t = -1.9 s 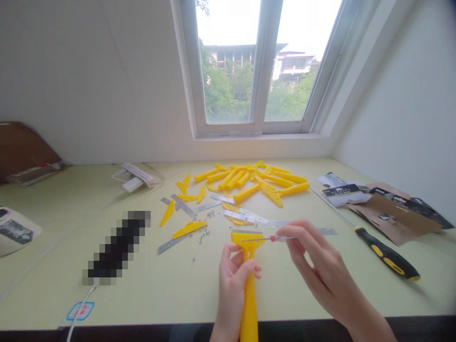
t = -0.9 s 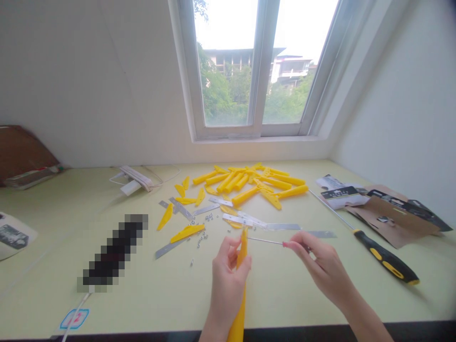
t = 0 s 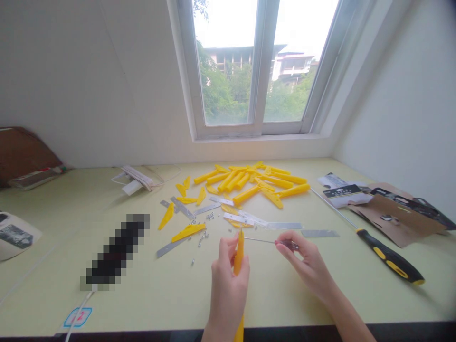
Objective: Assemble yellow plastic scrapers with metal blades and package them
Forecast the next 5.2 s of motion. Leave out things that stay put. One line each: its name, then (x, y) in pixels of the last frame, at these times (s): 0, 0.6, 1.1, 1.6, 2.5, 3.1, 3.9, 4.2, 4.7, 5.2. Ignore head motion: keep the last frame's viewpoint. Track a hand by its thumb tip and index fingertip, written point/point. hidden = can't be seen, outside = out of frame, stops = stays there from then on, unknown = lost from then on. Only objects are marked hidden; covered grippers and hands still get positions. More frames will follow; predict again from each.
small screwdriver with red collar: (276, 242) (273, 242) (271, 240) (262, 234) (253, 232) (251, 229) (249, 232) (249, 231) (251, 234) (253, 230)
left hand: (249, 253)/(242, 244) (245, 253)/(238, 243) (242, 253)/(234, 243) (245, 256)/(235, 248) (242, 256)/(230, 247) stops
right hand: (279, 244)/(279, 246) (276, 243)/(276, 247) (275, 245)/(273, 247) (268, 235)/(268, 231) (264, 232)/(264, 220) (265, 231)/(268, 211) (261, 235)/(257, 221) (262, 233)/(260, 212) (261, 237)/(258, 225) (266, 229)/(264, 214)

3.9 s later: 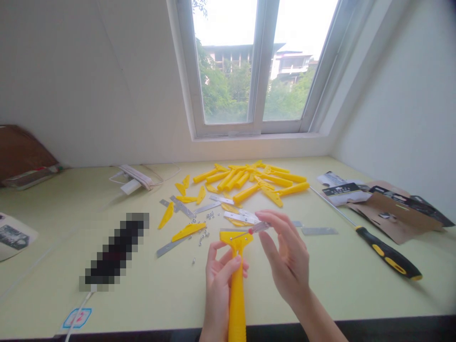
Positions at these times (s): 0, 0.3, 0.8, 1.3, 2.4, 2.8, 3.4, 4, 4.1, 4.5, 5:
right hand: (264, 234)/(259, 219) (264, 232)/(263, 210) (263, 236)/(260, 223) (268, 228)/(266, 212) (265, 237)/(264, 218) (268, 234)/(279, 218) (266, 235)/(268, 218) (269, 238)/(267, 220) (267, 236)/(268, 219) (269, 233)/(269, 216) (270, 237)/(266, 224)

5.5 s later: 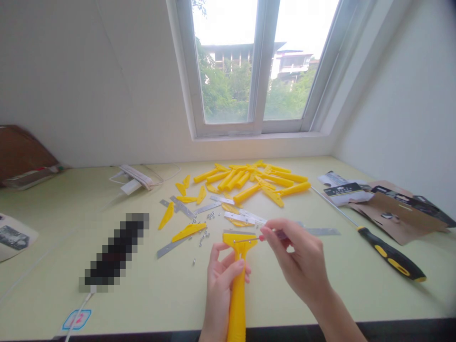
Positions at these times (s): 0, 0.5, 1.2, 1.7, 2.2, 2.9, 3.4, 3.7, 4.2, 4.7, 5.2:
small screwdriver with red collar: (262, 237) (269, 244) (270, 245) (271, 246) (273, 247) (274, 252) (275, 246) (276, 249) stops
right hand: (267, 233)/(266, 237) (277, 244)/(287, 255) (272, 243)/(287, 252) (273, 246)/(292, 257) (277, 250)/(284, 257) (277, 246)/(294, 264) (283, 251)/(290, 259) (279, 255)/(285, 256) (277, 253)/(289, 260) (276, 254)/(298, 268) (277, 253)/(290, 264)

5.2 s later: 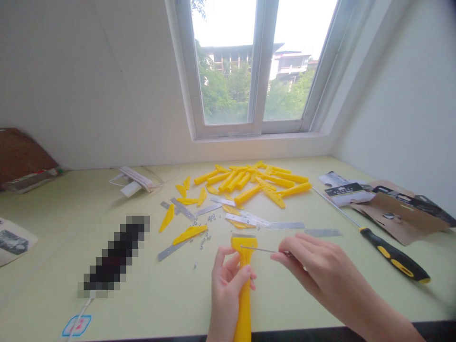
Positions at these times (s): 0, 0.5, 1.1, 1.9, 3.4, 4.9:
yellow plastic scraper with metal blade: (245, 285) (246, 285) (247, 286) (247, 287) (247, 265) (248, 269)
small screwdriver with red collar: (278, 253) (282, 253) (285, 255) (284, 259) (289, 254) (292, 253)
left hand: (251, 263)/(239, 256) (252, 264)/(239, 258) (252, 265)/(242, 259) (253, 265)/(243, 261) (249, 267)/(251, 251) (248, 268)/(255, 251)
right hand: (280, 255)/(293, 266) (286, 256)/(291, 264) (288, 256)/(294, 266) (284, 262)/(301, 275) (265, 254)/(284, 265) (266, 253)/(286, 265)

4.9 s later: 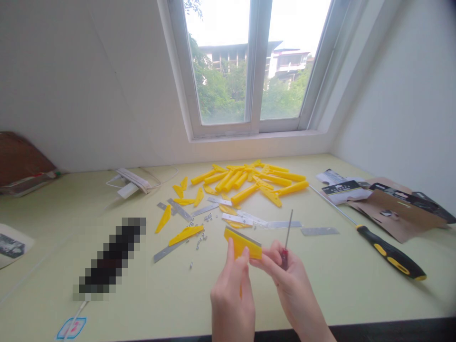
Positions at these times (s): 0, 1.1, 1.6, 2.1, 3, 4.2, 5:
yellow plastic scraper with metal blade: (241, 270) (239, 276) (237, 276) (237, 277) (234, 282) (233, 286) (235, 287)
small screwdriver with red collar: (285, 253) (282, 254) (278, 250) (278, 251) (280, 248) (267, 247) (268, 248)
left hand: (242, 269)/(248, 251) (242, 270)/(248, 256) (241, 267)/(245, 257) (240, 268)/(243, 254) (235, 257)/(222, 245) (235, 262)/(224, 251) (236, 261)/(227, 252)
right hand: (258, 253)/(279, 265) (257, 257)/(277, 270) (254, 252)/(274, 265) (255, 252)/(274, 268) (280, 251)/(289, 269) (270, 252)/(275, 262) (270, 254)/(265, 255)

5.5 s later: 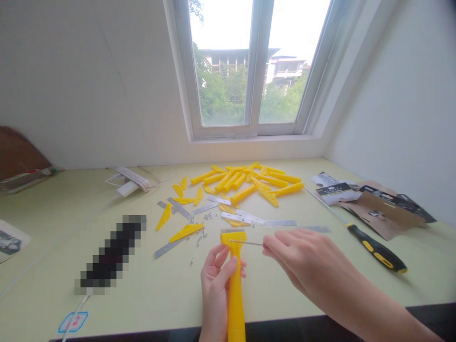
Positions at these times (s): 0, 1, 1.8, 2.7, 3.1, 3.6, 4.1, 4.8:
small screwdriver with red collar: (267, 245) (255, 232) (252, 237) (256, 235) (259, 232) (256, 232) (262, 232) (264, 240)
right hand: (269, 247)/(277, 257) (267, 233)/(264, 240) (263, 239)/(261, 248) (267, 241)/(259, 245) (273, 230)/(269, 240) (267, 239)/(250, 232) (277, 230)/(270, 239) (277, 240)/(275, 250)

